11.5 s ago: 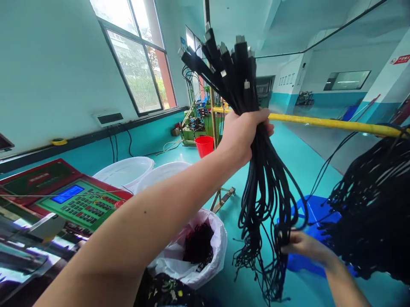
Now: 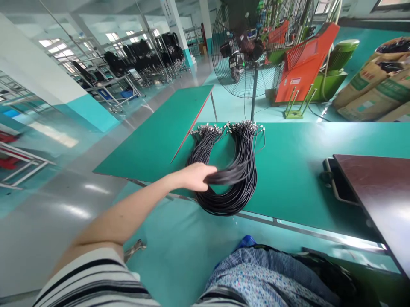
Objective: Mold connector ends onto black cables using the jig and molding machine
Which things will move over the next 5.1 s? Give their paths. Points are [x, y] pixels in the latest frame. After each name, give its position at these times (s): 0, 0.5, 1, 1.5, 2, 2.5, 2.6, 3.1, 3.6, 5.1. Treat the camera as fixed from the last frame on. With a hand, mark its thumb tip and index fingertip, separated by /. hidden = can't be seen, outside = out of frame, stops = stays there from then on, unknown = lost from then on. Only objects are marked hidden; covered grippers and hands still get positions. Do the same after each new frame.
bundle of black cables with bare metal connectors: [224, 177] [231, 197] [233, 174] [229, 178] [231, 183] [236, 185] [238, 183] [248, 157] [278, 154] hidden
left hand: [205, 184]/[211, 181] [223, 210]/[225, 197] [217, 185]/[226, 178] [214, 185]/[219, 179] [222, 197]/[225, 182] [215, 196]/[228, 179] [216, 200]/[228, 182] [218, 140]/[238, 147] [314, 69]/[319, 70] unknown

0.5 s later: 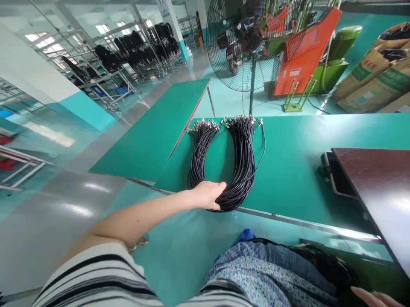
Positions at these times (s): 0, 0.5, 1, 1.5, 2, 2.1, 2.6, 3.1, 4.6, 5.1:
bundle of black cables with bare metal connectors: [227, 194] [227, 172] [223, 176] [225, 181] [231, 182] [234, 181] [242, 154] [272, 151] hidden hidden
left hand: [219, 208]/[221, 195] [211, 183]/[220, 177] [208, 184]/[214, 177] [217, 196]/[220, 180] [210, 194]/[224, 177] [212, 198]/[224, 180] [210, 137]/[233, 144] [308, 57]/[314, 58] unknown

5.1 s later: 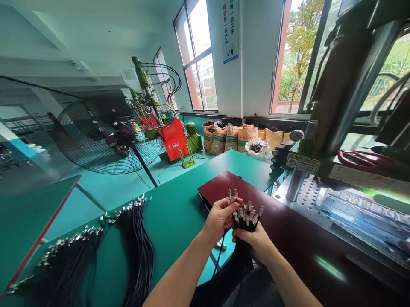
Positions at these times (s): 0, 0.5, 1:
bundle of black cables with bare metal connectors: [242, 254] [239, 248] [230, 252]
left hand: [238, 203]/[240, 203] [207, 198]/[206, 207] [240, 214]/[237, 200]
right hand: [233, 232]/[234, 226] [234, 217]/[235, 217] [230, 222]/[230, 207]

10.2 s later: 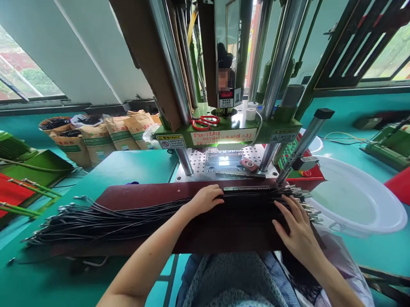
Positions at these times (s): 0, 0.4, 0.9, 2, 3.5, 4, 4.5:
bundle of black cables with bare metal connectors: [173, 215] [173, 215] [187, 216] [217, 206] [167, 217] stops
small bunch of black cables with metal connectors: hidden hidden hidden hidden [259, 263] [226, 222] [238, 222]
long metal jig bar: [240, 175] [240, 175] [240, 175] [240, 175] [240, 175] [239, 173] [252, 190]
left hand: [224, 201]/[223, 198] [216, 190]/[217, 190] [225, 216]/[226, 215] [299, 215]/[291, 215] [268, 233]/[271, 251] [230, 209]/[235, 218] [247, 215]/[246, 221]
right hand: [277, 218]/[275, 202] [251, 207]/[243, 200] [297, 184]/[285, 178] [346, 198]/[326, 186] [253, 226]/[238, 220] [260, 177]/[254, 175] [266, 206]/[260, 202]

